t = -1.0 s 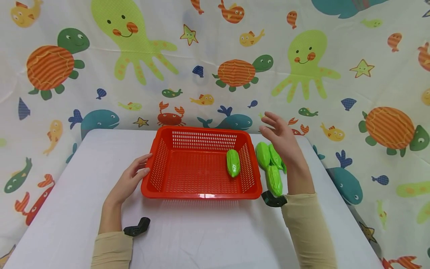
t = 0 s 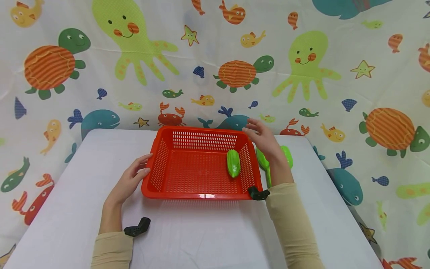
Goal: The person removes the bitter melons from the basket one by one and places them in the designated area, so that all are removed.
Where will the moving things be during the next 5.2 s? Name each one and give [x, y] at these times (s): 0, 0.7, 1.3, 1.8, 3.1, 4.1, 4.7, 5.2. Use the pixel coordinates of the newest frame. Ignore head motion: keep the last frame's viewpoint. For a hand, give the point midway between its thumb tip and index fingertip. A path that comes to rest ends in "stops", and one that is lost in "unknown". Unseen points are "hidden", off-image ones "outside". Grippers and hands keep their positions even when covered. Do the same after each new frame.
green toy bitter melon: [233, 164] [233, 164] [233, 164] [233, 164] [228, 164] [228, 161] [227, 159] [225, 160]
right hand: [241, 124] [230, 130] [225, 141] [223, 146] [219, 159] [217, 159] stops

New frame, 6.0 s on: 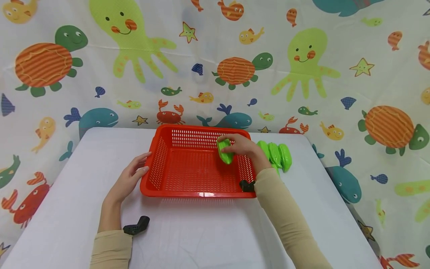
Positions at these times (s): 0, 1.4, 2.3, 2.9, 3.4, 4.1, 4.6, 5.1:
green toy bitter melon: [225, 151] [254, 142] [285, 161] [290, 174] [292, 180] [290, 181] stops
right hand: [216, 147] [248, 136] [279, 155] [284, 169] [285, 175] unknown

